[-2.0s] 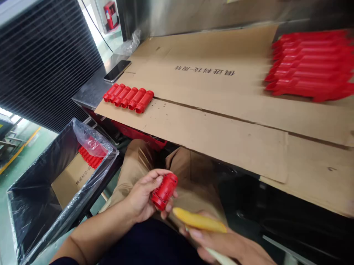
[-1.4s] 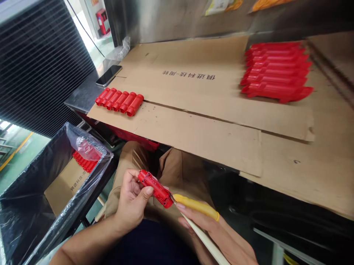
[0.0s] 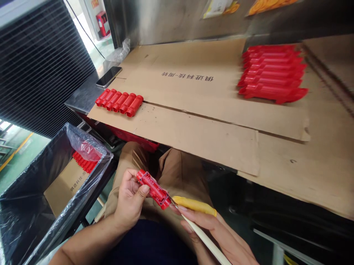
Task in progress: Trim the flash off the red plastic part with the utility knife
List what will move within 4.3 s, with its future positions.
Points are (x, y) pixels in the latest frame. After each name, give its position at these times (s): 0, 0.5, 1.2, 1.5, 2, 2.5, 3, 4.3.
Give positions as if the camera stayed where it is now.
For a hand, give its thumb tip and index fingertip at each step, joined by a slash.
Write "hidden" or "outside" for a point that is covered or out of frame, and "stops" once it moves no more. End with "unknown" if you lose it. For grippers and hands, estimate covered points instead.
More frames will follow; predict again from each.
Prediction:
red plastic tubular part: (154, 189) (154, 186) (161, 192) (163, 197) (163, 197) (164, 199) (164, 199) (155, 188)
cream-handled utility knife: (207, 241) (203, 244) (219, 236) (202, 237) (200, 236) (203, 236) (201, 235) (215, 236)
left hand: (147, 185)/(142, 180) (151, 179)/(144, 176) (157, 191)/(150, 181) (164, 199)/(155, 189) (165, 200)/(155, 189) (163, 200)/(155, 189) (165, 201)/(155, 190) (162, 194)/(154, 181)
right hand: (186, 221)/(177, 211) (183, 216)/(171, 210) (186, 214)/(179, 205) (177, 208)/(169, 201) (179, 210)/(170, 203) (181, 213)/(173, 205) (180, 211)/(171, 204) (191, 218)/(180, 203)

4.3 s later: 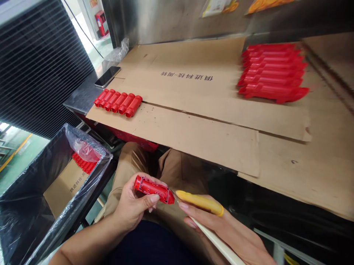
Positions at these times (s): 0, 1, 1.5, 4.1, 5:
red plastic tubular part: (154, 190) (154, 191) (155, 197) (143, 108) (143, 108)
red plastic tubular part: (273, 92) (273, 92) (273, 92) (217, 193) (172, 189)
cream-handled utility knife: (215, 239) (210, 239) (208, 239) (336, 254) (246, 233)
left hand: (161, 196)/(153, 183) (160, 193)/(153, 187) (168, 210)/(153, 191) (209, 207)/(203, 193) (167, 196)/(154, 180)

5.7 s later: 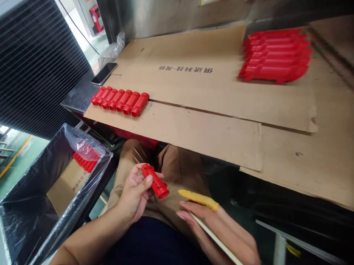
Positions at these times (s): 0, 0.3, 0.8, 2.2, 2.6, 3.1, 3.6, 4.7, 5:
red plastic tubular part: (155, 181) (157, 184) (159, 185) (154, 179) (155, 184) (155, 186) (153, 186) (159, 189) (158, 186)
cream-handled utility knife: (217, 239) (211, 242) (209, 242) hidden (206, 241) (210, 243) (208, 238) (247, 224) (225, 239)
left hand: (156, 175)/(148, 168) (155, 177)/(152, 168) (157, 178)/(153, 170) (153, 178)/(145, 167) (156, 186)/(146, 176) (157, 189)/(146, 178) (154, 189)/(144, 178) (162, 195)/(153, 182) (159, 190)/(148, 179)
right hand: (182, 215)/(176, 206) (187, 226)/(178, 211) (183, 224)/(173, 212) unknown

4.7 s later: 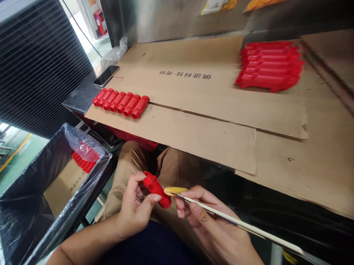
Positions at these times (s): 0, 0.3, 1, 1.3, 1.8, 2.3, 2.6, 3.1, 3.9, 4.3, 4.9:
red plastic tubular part: (157, 190) (156, 187) (160, 194) (160, 194) (161, 204) (152, 190) (153, 192) (153, 193) (153, 193) (153, 193) (156, 191)
cream-handled utility knife: (241, 225) (219, 239) (199, 235) (198, 236) (252, 215) (213, 237) (209, 240) (210, 238) (212, 240) (219, 240) (229, 239)
left hand: (160, 195)/(151, 183) (157, 190)/(147, 180) (168, 205)/(156, 191) (165, 202)/(154, 190) (156, 189)/(167, 185) (159, 193)/(149, 185) (162, 198)/(152, 188) (161, 198)/(152, 188) (159, 198)/(152, 189) (159, 198)/(151, 187) (156, 191)/(149, 171)
right hand: (193, 203)/(184, 201) (188, 228)/(180, 221) (178, 210)/(168, 203) (176, 211)/(169, 203) (184, 195)/(180, 194) (186, 217)/(177, 202) (181, 220)/(174, 204) (182, 219)/(173, 206) (185, 220)/(175, 210) (184, 217)/(178, 211) (184, 209)/(177, 204)

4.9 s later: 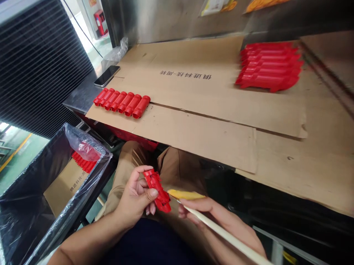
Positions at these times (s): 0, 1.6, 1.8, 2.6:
cream-handled utility knife: (230, 237) (200, 242) (225, 237) (220, 242)
left hand: (158, 190)/(150, 170) (153, 186)/(150, 175) (149, 184)/(148, 173) (154, 191)/(149, 175)
right hand: (185, 208)/(178, 203) (178, 217)/(168, 208) (199, 209)/(194, 202) (190, 220)/(180, 210)

